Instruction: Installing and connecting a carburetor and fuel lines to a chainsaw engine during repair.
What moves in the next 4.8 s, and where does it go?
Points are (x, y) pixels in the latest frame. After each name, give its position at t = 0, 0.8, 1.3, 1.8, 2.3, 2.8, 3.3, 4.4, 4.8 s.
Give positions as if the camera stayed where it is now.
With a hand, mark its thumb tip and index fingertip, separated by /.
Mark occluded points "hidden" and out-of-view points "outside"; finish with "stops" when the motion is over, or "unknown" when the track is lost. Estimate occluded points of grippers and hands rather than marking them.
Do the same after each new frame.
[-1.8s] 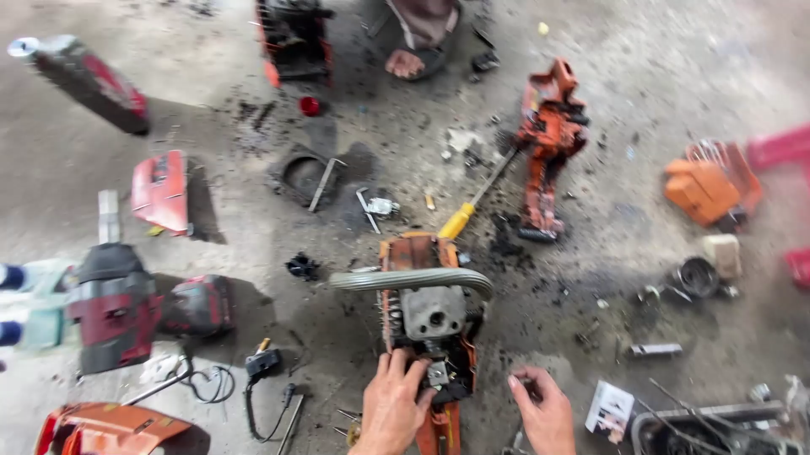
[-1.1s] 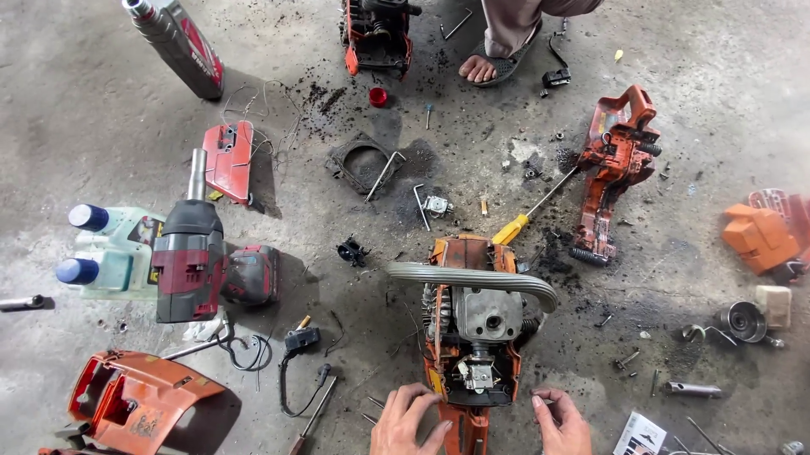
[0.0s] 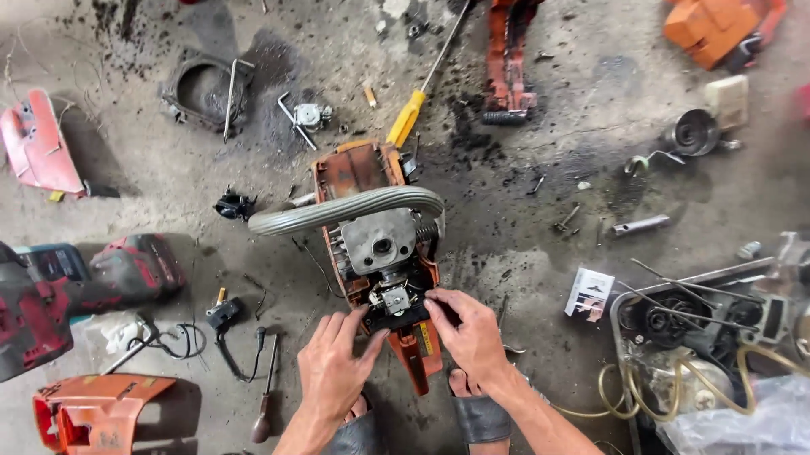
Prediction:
left hand: (387, 331)/(363, 309) (396, 314)/(379, 287) (387, 314)/(383, 308) (392, 314)/(378, 290) (384, 322)/(380, 301) (389, 323)/(380, 297) (387, 326)/(381, 290) (411, 319)/(393, 294) (409, 318)/(390, 290)
right hand: (428, 305)/(428, 295) (427, 297)/(423, 283) (430, 300)/(427, 285) (432, 298)/(427, 287) (423, 263)/(419, 291) (411, 278)/(411, 288) (410, 278)/(413, 290) (410, 273)/(424, 295) (411, 271)/(423, 296)

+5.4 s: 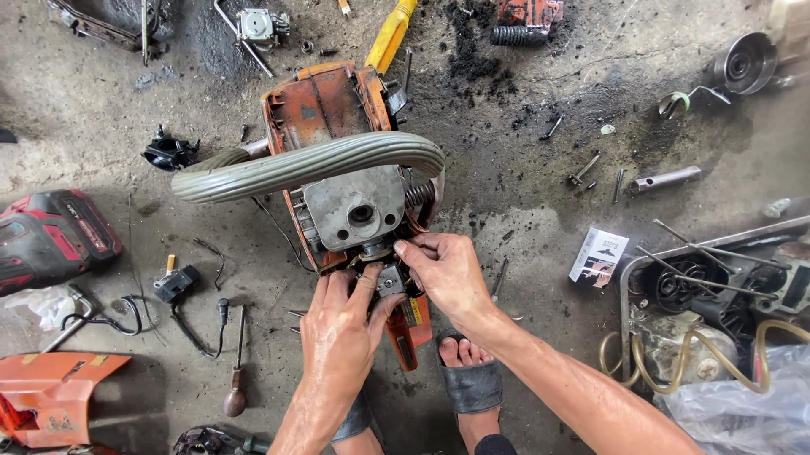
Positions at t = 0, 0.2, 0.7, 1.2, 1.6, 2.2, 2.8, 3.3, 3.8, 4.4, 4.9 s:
left hand: (398, 295)/(374, 262) (396, 294)/(372, 261) (392, 292)/(366, 263) (394, 294)/(361, 267) (393, 292)/(363, 264) (392, 292)/(366, 269) (392, 289)/(367, 270) (395, 288)/(369, 268) (395, 287)/(368, 268) (395, 286)/(369, 267) (388, 298)/(354, 271)
right hand: (397, 242)/(416, 272) (395, 242)/(407, 271) (394, 246)/(406, 275) (413, 268)/(406, 247) (437, 268)/(422, 256) (443, 266)/(416, 259) (438, 269)/(416, 261) (426, 273)/(413, 264) (421, 274)/(410, 269) (425, 270)/(415, 265) (429, 268)/(415, 263)

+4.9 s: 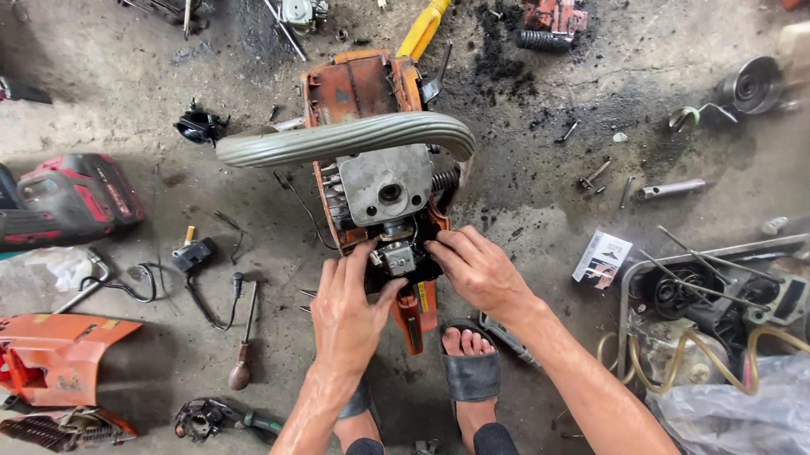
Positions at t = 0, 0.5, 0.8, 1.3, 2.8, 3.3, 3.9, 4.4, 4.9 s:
small silver carburetor: (400, 259) (403, 260) (403, 253) (389, 258) (382, 258) (386, 259) (390, 258) (393, 254) (397, 255)
left hand: (405, 276)/(374, 249) (400, 279)/(376, 269) (399, 271)/(376, 258) (380, 280)/(368, 264) (354, 255)/(365, 254) (355, 264)/(371, 257) (355, 270)/(363, 261) (360, 259)/(363, 245) (376, 277)/(363, 263)
right hand: (446, 251)/(432, 246) (418, 274)/(421, 242) (417, 264)/(418, 235) (400, 272)/(397, 248) (407, 277)/(400, 252) (413, 271)/(398, 253) (412, 267)/(397, 254) (411, 269)/(401, 258) (411, 272)/(402, 259)

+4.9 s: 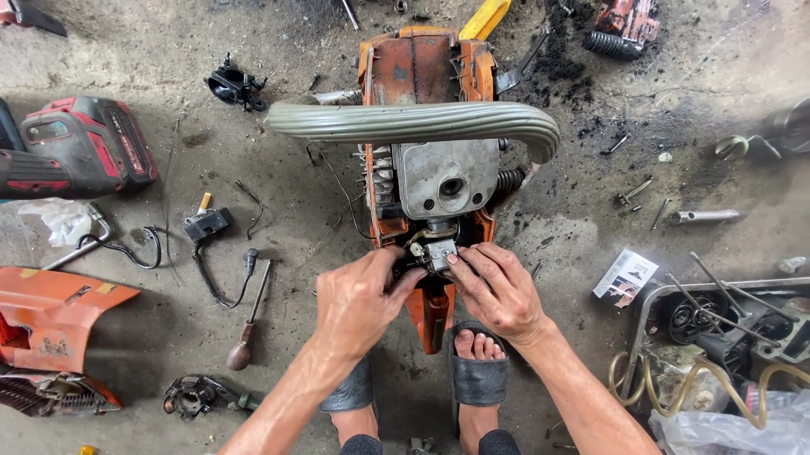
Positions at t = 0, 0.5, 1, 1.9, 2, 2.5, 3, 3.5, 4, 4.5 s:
left hand: (415, 274)/(400, 258) (430, 276)/(415, 258) (424, 270)/(409, 253) (434, 268)/(409, 250) (435, 270)/(411, 251) (432, 267)/(407, 249) (428, 269)/(407, 250) (433, 273)/(409, 263) stops
right hand: (454, 274)/(448, 260) (454, 274)/(459, 260) (458, 269)/(467, 243) (484, 260)/(492, 235) (482, 259)/(487, 239) (486, 256)/(486, 245) (482, 260)/(480, 247) (467, 261)/(471, 236) (462, 270)/(473, 240) (462, 271)/(487, 223)

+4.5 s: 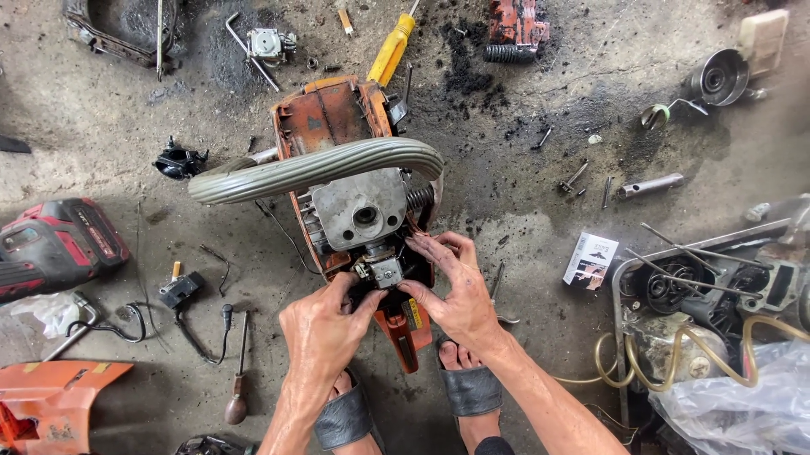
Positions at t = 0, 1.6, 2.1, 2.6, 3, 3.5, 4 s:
tan plastic intake elbow with two long bolts: (308, 337) (308, 337) (308, 337) (308, 337) (313, 340) (386, 357) (392, 335)
left hand: (382, 289)/(356, 287) outside (202, 449)/(184, 439) (242, 413)/(238, 403) (320, 351)/(302, 339) (377, 374)/(376, 343) (389, 351)/(385, 322)
right hand: (404, 286)/(418, 236) (347, 393)/(306, 386) (467, 337)/(494, 317) (634, 334)/(647, 320) (447, 345)/(453, 321) (429, 306)/(433, 283) (402, 277)/(398, 266)

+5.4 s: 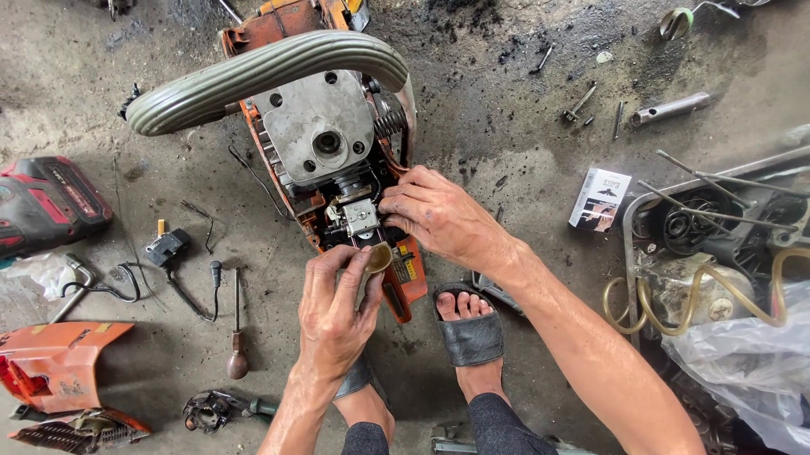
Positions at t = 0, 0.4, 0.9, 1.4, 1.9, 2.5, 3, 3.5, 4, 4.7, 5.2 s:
tan plastic intake elbow with two long bolts: (377, 258) (369, 244) (369, 246) (368, 247) (369, 246) (367, 242) (367, 237) stops
left hand: (374, 270)/(364, 247) (365, 262)/(368, 255) (367, 260)/(365, 257) (364, 261)/(361, 253) (365, 259)/(365, 255) (365, 254)/(363, 250) (368, 249)/(361, 246) (337, 253)/(336, 248) stops
right hand: (385, 223)/(382, 206) (385, 218)/(382, 210) (408, 226)/(405, 222) (396, 227)/(390, 238) (397, 225)/(399, 237) (412, 234)/(398, 224) (405, 247)/(397, 223) (405, 244)/(400, 228) (395, 245)/(391, 226) (398, 254)/(392, 229) (401, 242)/(399, 225)

